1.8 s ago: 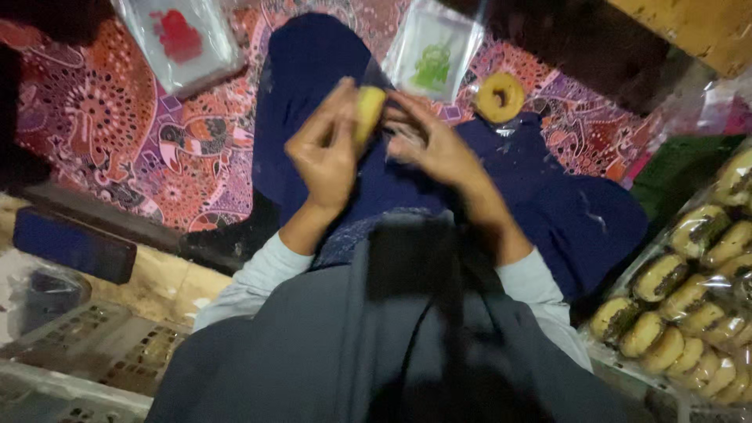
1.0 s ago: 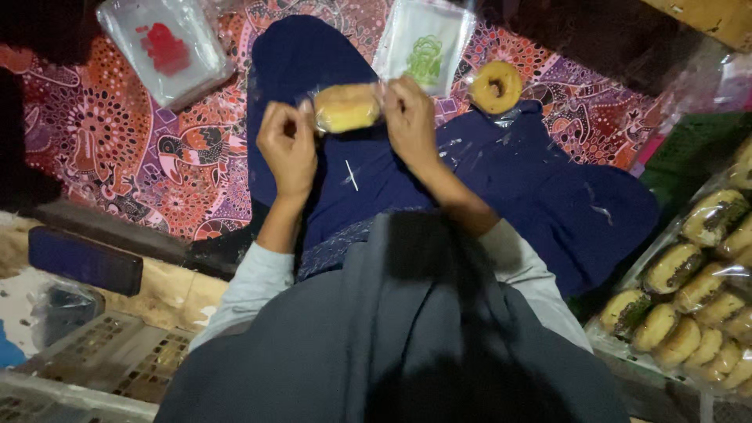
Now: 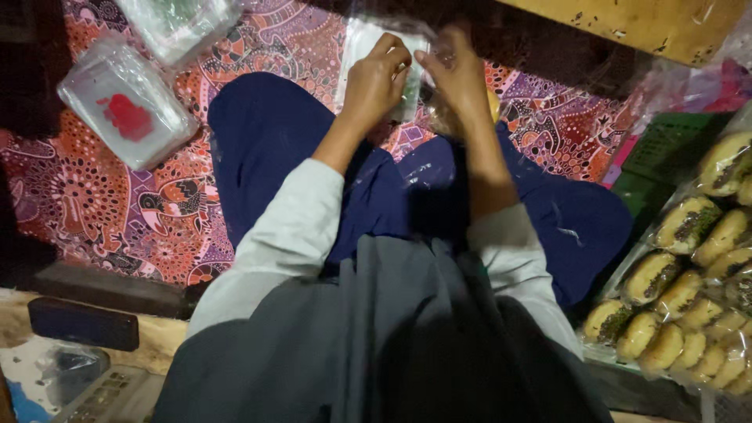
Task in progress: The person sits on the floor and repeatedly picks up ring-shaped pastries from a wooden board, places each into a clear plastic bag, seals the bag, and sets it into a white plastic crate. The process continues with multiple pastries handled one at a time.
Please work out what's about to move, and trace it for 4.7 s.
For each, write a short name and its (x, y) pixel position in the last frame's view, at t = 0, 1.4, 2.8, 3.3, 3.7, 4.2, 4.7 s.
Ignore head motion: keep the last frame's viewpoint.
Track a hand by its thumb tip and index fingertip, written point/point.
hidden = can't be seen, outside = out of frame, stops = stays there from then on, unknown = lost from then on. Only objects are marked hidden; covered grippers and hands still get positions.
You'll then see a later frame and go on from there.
ring pastry with chocolate sprinkles: hidden hidden (263, 209) (251, 227) (243, 180) (254, 211) (231, 174)
clear bag with green logo: (383, 65) outside (258, 209) (242, 230) (233, 182) (246, 207) (227, 177)
left hand: (404, 70)/(405, 62) outside (236, 199)/(244, 188) (233, 201)/(234, 190) (232, 215)/(223, 197) (210, 178)/(227, 170) (200, 190)/(207, 211)

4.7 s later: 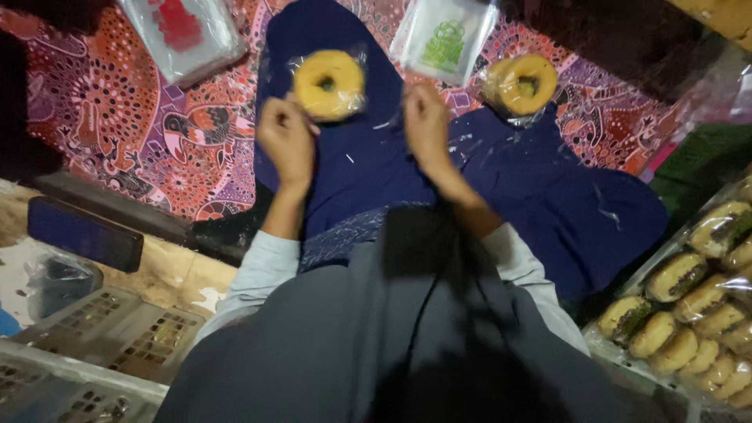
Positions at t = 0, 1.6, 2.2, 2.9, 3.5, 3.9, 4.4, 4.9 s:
bagged ring pastry: (498, 85) hidden (537, 106) (667, 192) outside hidden hidden hidden
bagged ring pastry: (526, 85) (578, 88) outside outside outside hidden hidden hidden
ring pastry with chocolate sprinkles: (329, 85) (615, 62) outside outside hidden hidden hidden hidden
clear bag with green logo: (329, 85) (615, 62) outside outside hidden hidden hidden hidden
clear bag with green logo: (445, 38) (445, 38) (445, 38) (445, 38) (445, 38) (445, 38) (445, 38) (477, 33)
left hand: (296, 93)/(296, 117) (585, 120)/(607, 58) (511, 121)/(572, 91) (685, 152)/(684, 185) (625, 180)/(613, 183) (490, 32)/(480, 24) (458, 0)/outside (472, 13)/(480, 7)
right hand: (410, 86)/(414, 104) (607, 122)/(604, 105) outside outside outside (672, 320)/(731, 343) (509, 215)/(514, 192) (524, 24)/outside

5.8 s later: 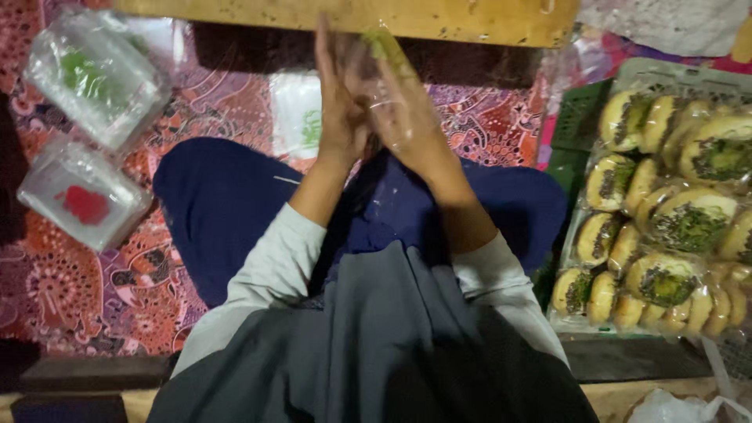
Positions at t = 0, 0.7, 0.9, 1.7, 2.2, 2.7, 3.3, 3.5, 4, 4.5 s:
ring pastry with chocolate sprinkles: hidden outside (459, 56) (298, 133) (199, 285) (185, 273) (204, 255) (165, 231) (307, 159) (371, 144)
clear bag with green logo: (376, 73) outside outside (277, 158) (163, 304) (156, 288) (190, 260) (154, 238) (305, 160) (371, 144)
clear bag with green logo: hidden hidden hidden hidden (288, 149) (288, 149) (288, 149) (288, 149) (288, 149) (314, 134)
left hand: (369, 87)/(346, 42) outside outside (340, 203)/(332, 186) (183, 248)/(188, 238) (171, 260)/(169, 250) (159, 240)/(178, 233) (155, 257)/(169, 262) (278, 179)/(274, 180) (315, 127)/(313, 119)
right hand: (368, 107)/(379, 55) outside (446, 89)/(490, 21) (307, 160)/(322, 88) (195, 266)/(186, 259) (265, 183)/(249, 162) (219, 210)/(220, 211) (217, 204)/(233, 211) (318, 146)/(330, 122) (346, 107)/(359, 92)

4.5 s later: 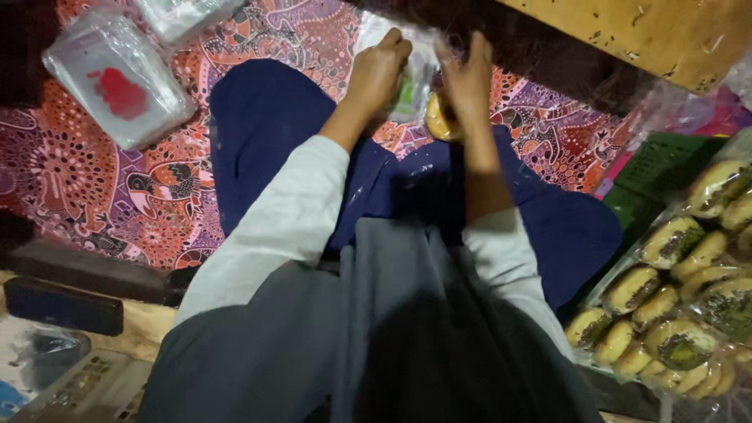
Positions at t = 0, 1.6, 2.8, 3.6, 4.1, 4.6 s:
ring pastry with chocolate sprinkles: hidden outside (272, 70) (257, 180) (260, 175) (263, 151)
clear bag with green logo: (397, 71) outside (272, 71) (256, 178) (258, 174) (262, 151)
left hand: (399, 62)/(402, 52) outside (331, 141)/(315, 106) (244, 166)/(248, 155) (242, 162)/(248, 146) (247, 189)/(235, 179)
right hand: (444, 53)/(464, 40) outside (301, 97)/(302, 22) (260, 123)/(223, 90) (262, 159)/(238, 131) (302, 169)/(298, 122)

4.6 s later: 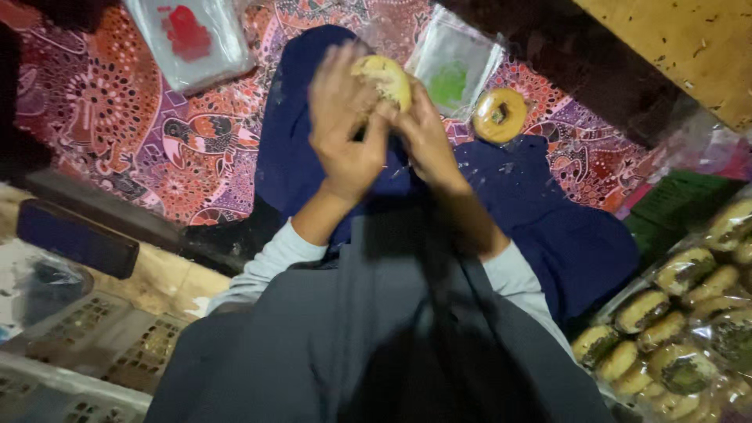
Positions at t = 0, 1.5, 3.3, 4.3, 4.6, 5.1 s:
ring pastry with chocolate sprinkles: (380, 86) (512, 117) (525, 120) stops
clear bag with green logo: (380, 86) (512, 117) (525, 120) stops
ring pastry with chocolate sprinkles: hidden hidden outside outside (436, 52) (355, 153)
clear bag with green logo: (454, 66) (458, 75) outside outside (432, 49) (356, 140)
left hand: (376, 106)/(368, 94) (457, 60)/(469, 49) outside (533, 34)/(536, 4) (447, 104)/(457, 79) (339, 107)/(347, 98)
right hand: (391, 122)/(395, 80) (539, 82)/(568, 73) outside outside (449, 77)/(461, 27) (356, 125)/(352, 109)

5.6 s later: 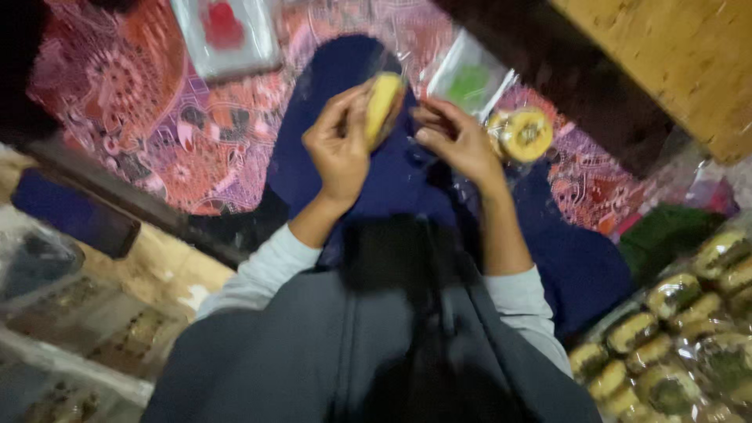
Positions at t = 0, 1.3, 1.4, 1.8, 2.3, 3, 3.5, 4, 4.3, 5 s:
ring pastry with chocolate sprinkles: (501, 134) (501, 134) (501, 134) (501, 134) (501, 134) (501, 134) (501, 134) (560, 147) (638, 303) (670, 382)
clear bag with green logo: (501, 134) (501, 134) (501, 134) (501, 134) (501, 134) (501, 134) (501, 134) (560, 147) (638, 303) (670, 382)
ring pastry with chocolate sprinkles: (528, 134) (528, 134) (528, 134) (528, 134) (528, 134) (603, 124) (680, 407) (675, 390) (675, 390) hidden
clear bag with green logo: (528, 134) (528, 134) (528, 134) (528, 134) (528, 134) (603, 124) (680, 407) (675, 390) (675, 390) hidden
ring pastry with chocolate sprinkles: (382, 109) (429, 117) (446, 120) (590, 159) (590, 151) (634, 165) outside (687, 415) outside outside
clear bag with green logo: (382, 106) (429, 117) (446, 120) (590, 159) (590, 151) (634, 165) outside (687, 415) outside outside
left hand: (376, 106)/(381, 91) (402, 118)/(394, 127) (433, 123)/(424, 118) (547, 113)/(555, 98) (461, 30)/(450, 18) (598, 161)/(604, 116) (560, 210)/(614, 189) (588, 163)/(595, 145) (689, 277)/(667, 310) (592, 185)/(578, 184)
right hand: (420, 126)/(428, 93) (437, 113)/(443, 104) (457, 114)/(463, 106) (603, 161)/(603, 151) (601, 158)/(599, 148) (613, 163)/(602, 142) outside (680, 414)/outside (674, 396)/outside (706, 412)/(732, 418)

